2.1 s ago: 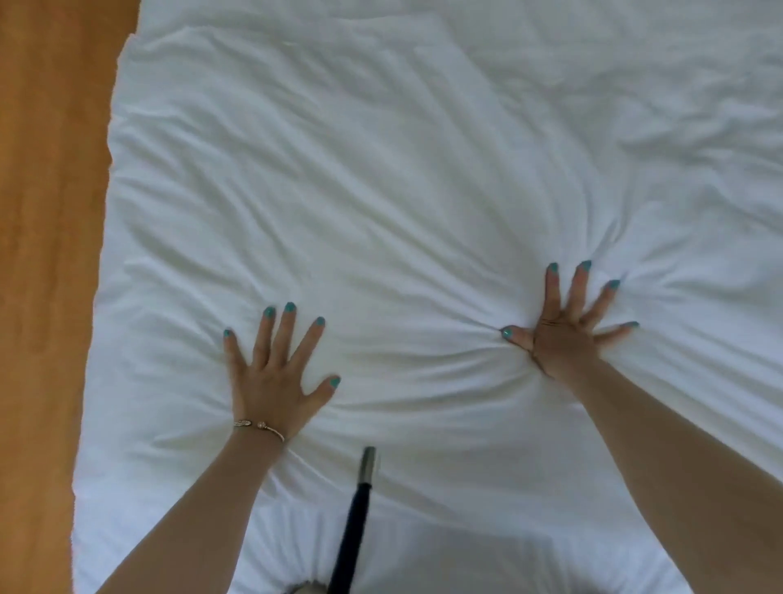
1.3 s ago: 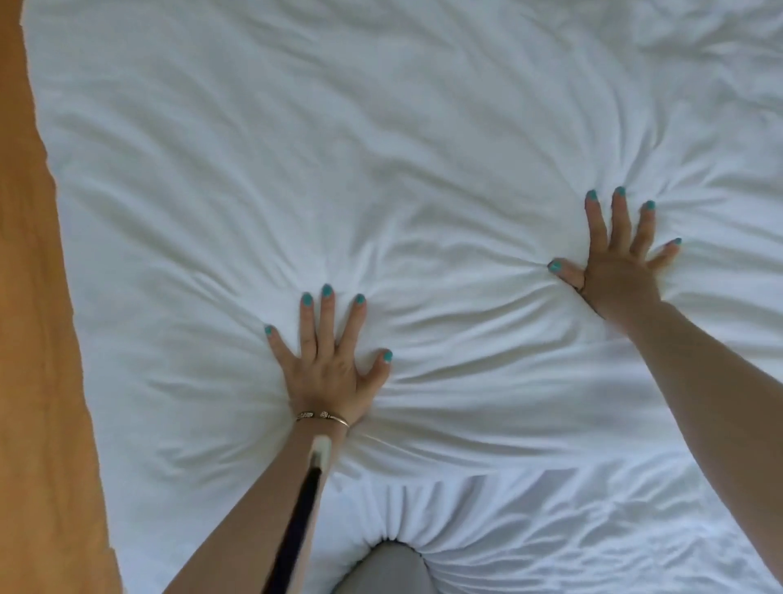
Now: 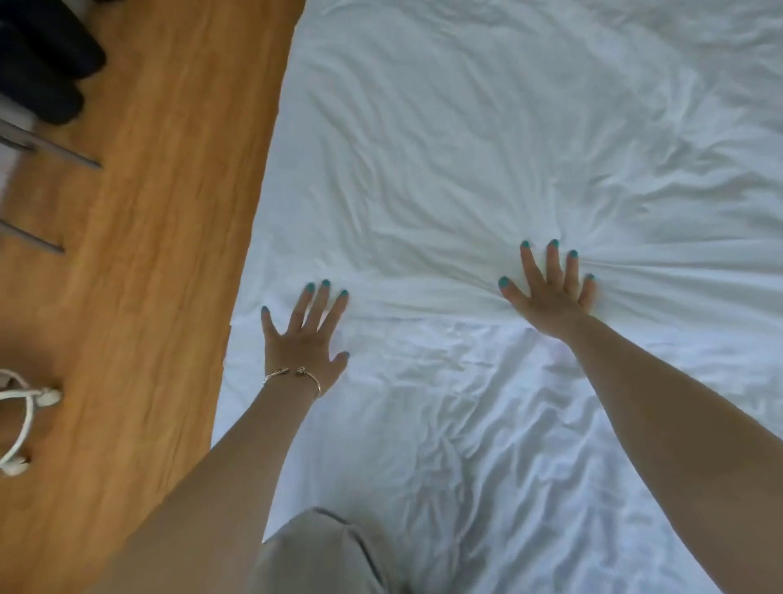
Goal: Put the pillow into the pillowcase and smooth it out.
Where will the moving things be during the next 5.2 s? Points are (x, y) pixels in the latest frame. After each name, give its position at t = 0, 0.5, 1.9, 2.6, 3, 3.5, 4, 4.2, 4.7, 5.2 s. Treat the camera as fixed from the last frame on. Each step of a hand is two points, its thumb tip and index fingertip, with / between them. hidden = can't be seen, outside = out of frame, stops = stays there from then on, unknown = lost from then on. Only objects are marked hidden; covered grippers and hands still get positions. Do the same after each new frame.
left hand: (351, 345)/(343, 289) (338, 443)/(312, 355) (283, 242)/(322, 214) (181, 203)/(231, 200) (40, 161)/(83, 165) outside/(74, 10) outside outside outside outside
right hand: (502, 283)/(525, 247) (502, 286)/(527, 251) (268, 260)/(303, 303) (192, 268)/(208, 296) outside/(7, 202) (48, 44)/(82, 103) outside outside outside outside

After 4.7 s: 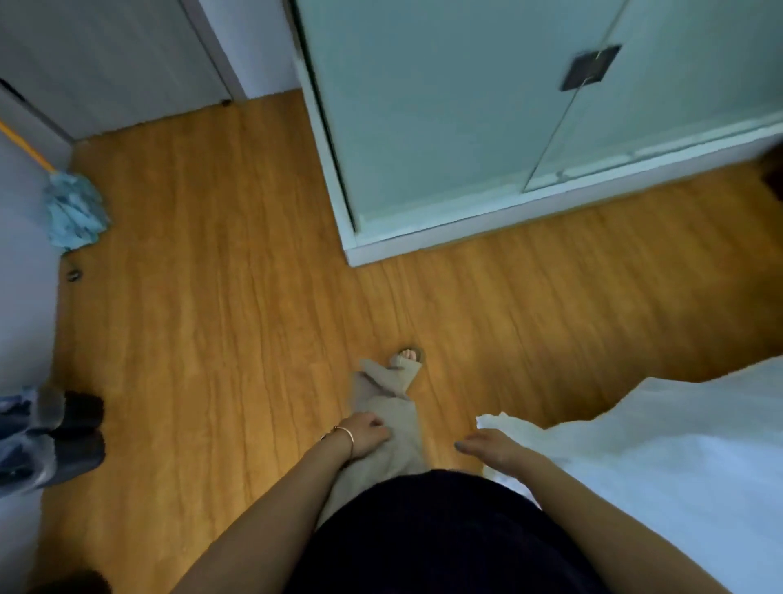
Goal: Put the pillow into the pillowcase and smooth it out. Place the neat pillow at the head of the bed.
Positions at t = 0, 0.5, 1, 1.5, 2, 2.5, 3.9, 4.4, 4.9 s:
white duvet: (685, 459) (685, 459) (685, 459) (685, 459) (685, 459) (685, 459) outside outside outside
left hand: (395, 432)/(385, 440) (536, 270)/(528, 271) outside/(764, 222) outside outside outside outside outside outside
right hand: (453, 442)/(463, 460) (575, 297)/(583, 311) (780, 256)/(767, 281) outside outside outside outside outside outside

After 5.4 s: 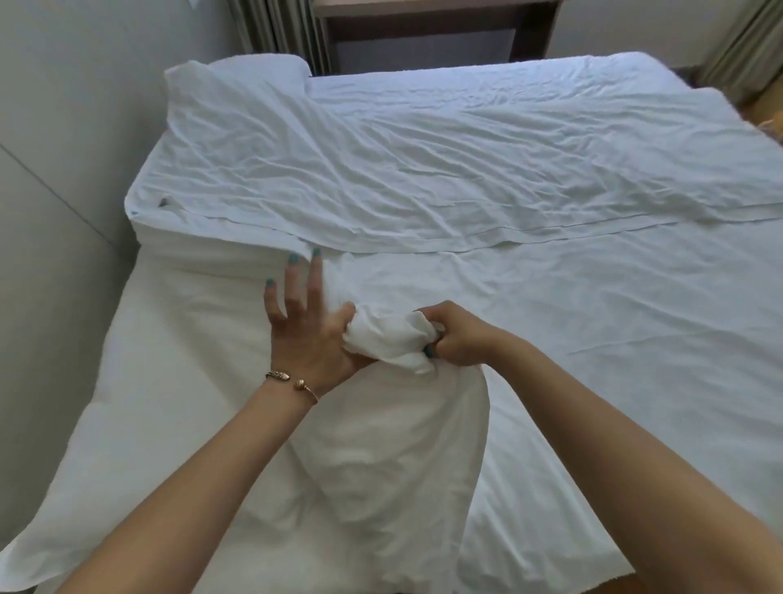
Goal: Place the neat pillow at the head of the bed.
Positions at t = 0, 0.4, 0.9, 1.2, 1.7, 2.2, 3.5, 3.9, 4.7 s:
white duvet: (489, 282) (450, 283) (455, 289) (434, 248) (322, 185) (319, 196) (321, 228) (319, 208) (278, 185)
left hand: (388, 341)/(346, 316) (366, 281)/(381, 253) (324, 230)/(324, 207) (276, 171)/(241, 125) (157, 33)/outside (248, 129)/(206, 137) (262, 160)/(254, 175) (252, 148)/(240, 156) (184, 106)/(167, 119)
right hand: (434, 350)/(404, 340) (403, 305)/(411, 304) (444, 343)/(447, 336) (426, 161)/(445, 149) (324, 45)/(335, 15) (329, 108)/(340, 105) (325, 161)/(343, 161) (295, 125)/(306, 117) (235, 91)/(238, 64)

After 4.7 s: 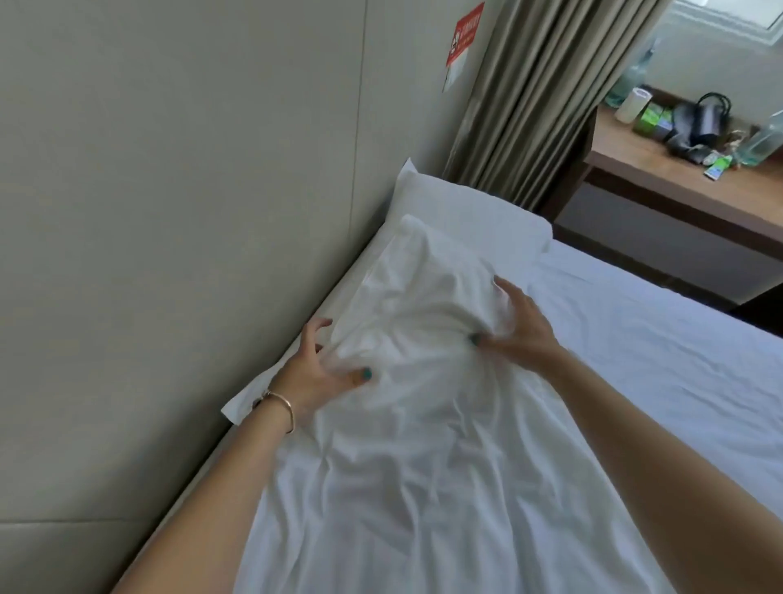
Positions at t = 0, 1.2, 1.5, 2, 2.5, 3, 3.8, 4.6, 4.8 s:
white duvet: (428, 441) (456, 490) (429, 489) (485, 545) (485, 545) (485, 545) (485, 545) (485, 545) outside
left hand: (372, 370)/(328, 324) outside outside (307, 583)/(287, 522) outside/(491, 555) outside outside outside outside
right hand: (467, 337)/(495, 280) (243, 572)/(203, 501) (160, 574)/(162, 534) (345, 464)/(332, 403) outside/(522, 559) outside outside outside outside

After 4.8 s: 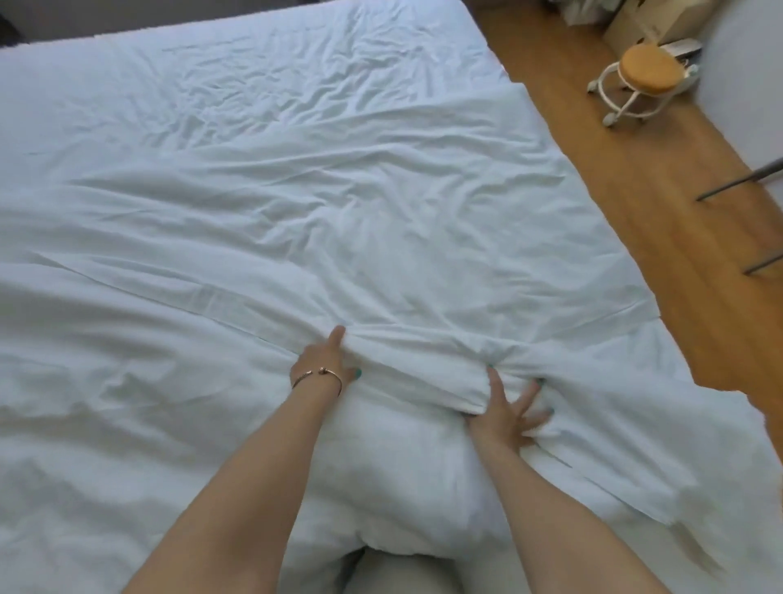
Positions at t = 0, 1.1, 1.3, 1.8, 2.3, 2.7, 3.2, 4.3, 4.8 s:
white duvet: (379, 343) (306, 298) (292, 298) (246, 318) (209, 288) (233, 279) (229, 271) (219, 254) (43, 277)
left hand: (358, 368)/(342, 329) (315, 305)/(274, 251) (311, 301)/(280, 253) (192, 299)/(151, 248) (43, 159)/(31, 150) (145, 235)/(126, 220) (148, 234)/(132, 217) (181, 182)/(164, 166) outside
right hand: (465, 413)/(482, 374) (314, 289)/(329, 242) (316, 285)/(330, 243) (288, 276)/(279, 228) (301, 132)/(288, 131) (306, 194)/(307, 182) (311, 198)/(310, 188) (242, 173)/(248, 155) (115, 185)/(124, 161)

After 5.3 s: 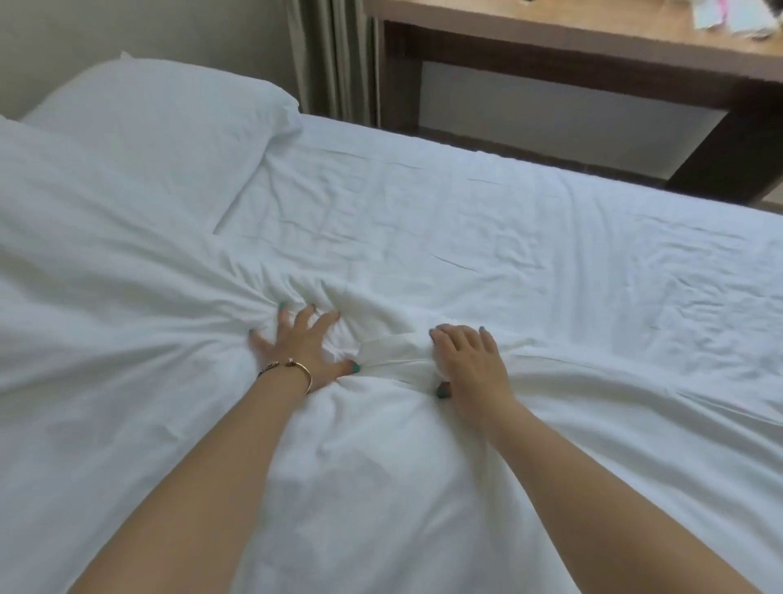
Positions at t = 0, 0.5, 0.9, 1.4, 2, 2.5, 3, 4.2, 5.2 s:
white duvet: (367, 441) (324, 415) (354, 396) (392, 431) (463, 458) (488, 534) (488, 534) outside outside
left hand: (357, 363)/(337, 314) (274, 255)/(283, 255) (300, 269)/(293, 262) (482, 394)/(459, 341) (486, 411)/(458, 353) (490, 419)/(460, 380) outside outside outside
right hand: (449, 383)/(434, 331) (440, 283)/(435, 288) (442, 309)/(446, 315) (530, 359)/(524, 339) (557, 318)/(561, 320) outside/(753, 548) outside outside unknown

